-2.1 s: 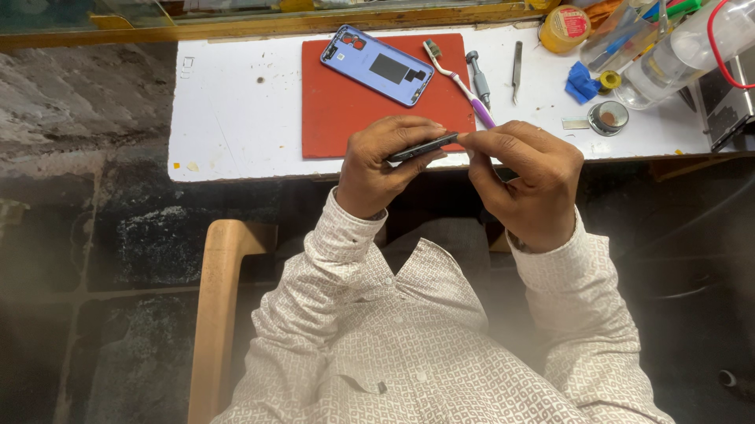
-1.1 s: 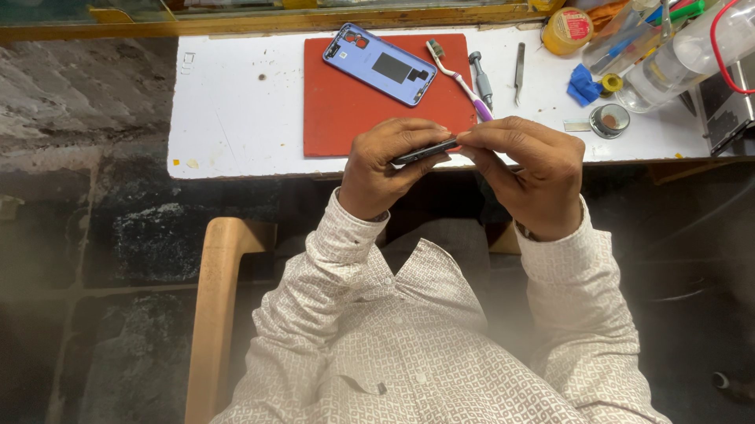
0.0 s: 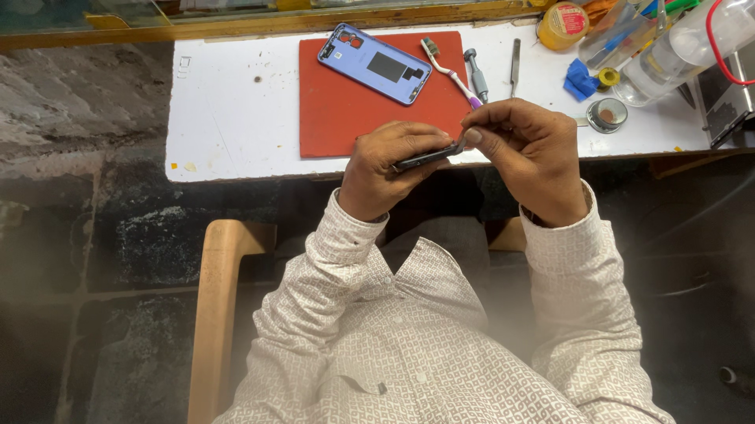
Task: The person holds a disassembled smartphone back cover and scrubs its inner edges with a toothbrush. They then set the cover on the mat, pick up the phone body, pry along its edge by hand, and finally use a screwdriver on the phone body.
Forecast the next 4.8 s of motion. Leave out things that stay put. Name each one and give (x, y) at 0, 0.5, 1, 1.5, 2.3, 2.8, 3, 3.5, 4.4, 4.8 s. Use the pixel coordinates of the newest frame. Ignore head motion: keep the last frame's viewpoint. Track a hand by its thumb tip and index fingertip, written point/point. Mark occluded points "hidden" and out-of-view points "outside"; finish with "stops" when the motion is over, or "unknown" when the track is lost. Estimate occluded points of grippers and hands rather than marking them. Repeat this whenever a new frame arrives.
black smartphone body: (426, 157) (422, 148) (419, 147) (420, 149) (424, 156) (423, 149) (419, 148) (421, 148) (412, 140) (418, 135)
left hand: (447, 166)/(449, 139) (440, 157)/(441, 130) (438, 157)/(441, 129) (439, 159)/(440, 131) (445, 165)/(447, 136) (439, 158)/(440, 132) (439, 155)/(441, 130) (439, 157)/(440, 130) (432, 147)/(430, 121) (436, 142)/(433, 115)
right hand: (470, 135)/(468, 121) (475, 126)/(477, 114) (466, 135)/(468, 123) (472, 128)/(475, 114) (464, 139)/(466, 132) (467, 133)/(468, 123) (463, 137)/(463, 130) (464, 134)/(466, 127) (504, 84)/(517, 71) (467, 119)/(480, 101)

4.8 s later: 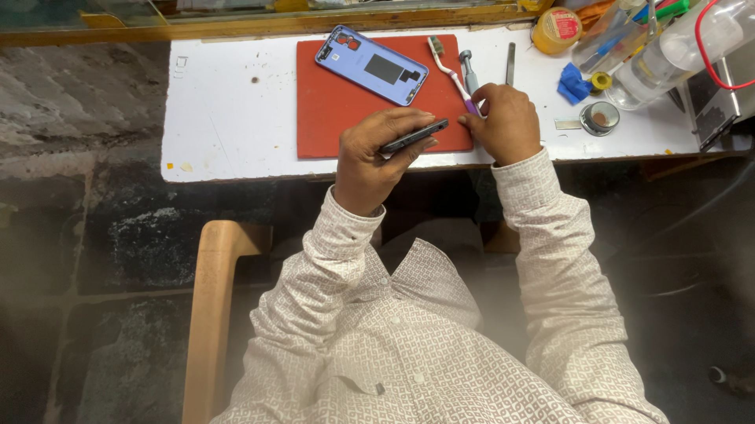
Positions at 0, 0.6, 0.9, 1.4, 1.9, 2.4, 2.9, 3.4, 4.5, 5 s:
gray precision screwdriver: (471, 78) (488, 82) (497, 85) (535, 72) (500, 128) (489, 138) (487, 130) (490, 131) (495, 133) (494, 121)
right hand: (462, 121)/(475, 104) (467, 98)/(472, 87) (484, 92)/(492, 90) (538, 99)/(537, 51) (482, 139)/(504, 110) (472, 142)/(487, 117) (479, 138)/(496, 100) (476, 139)/(487, 110) (481, 142)/(495, 115) (481, 131)/(499, 105)

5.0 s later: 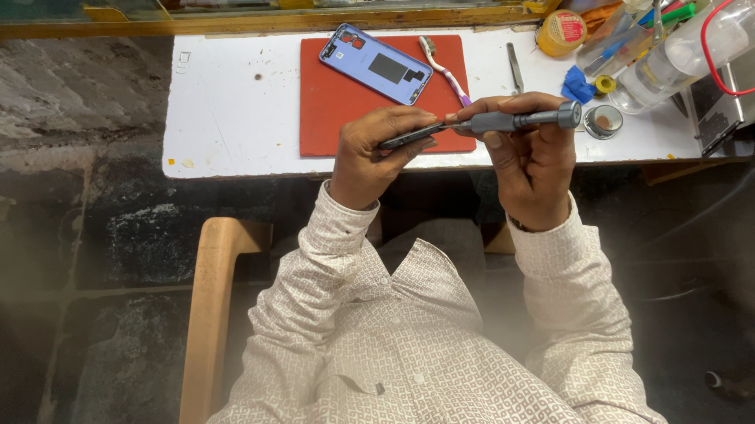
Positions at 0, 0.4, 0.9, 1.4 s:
gray precision screwdriver: (507, 121) (509, 110) (511, 111) (523, 74)
right hand: (485, 132)/(504, 107) (493, 125)/(507, 102) (492, 123)/(508, 101) (511, 80)/(523, 64)

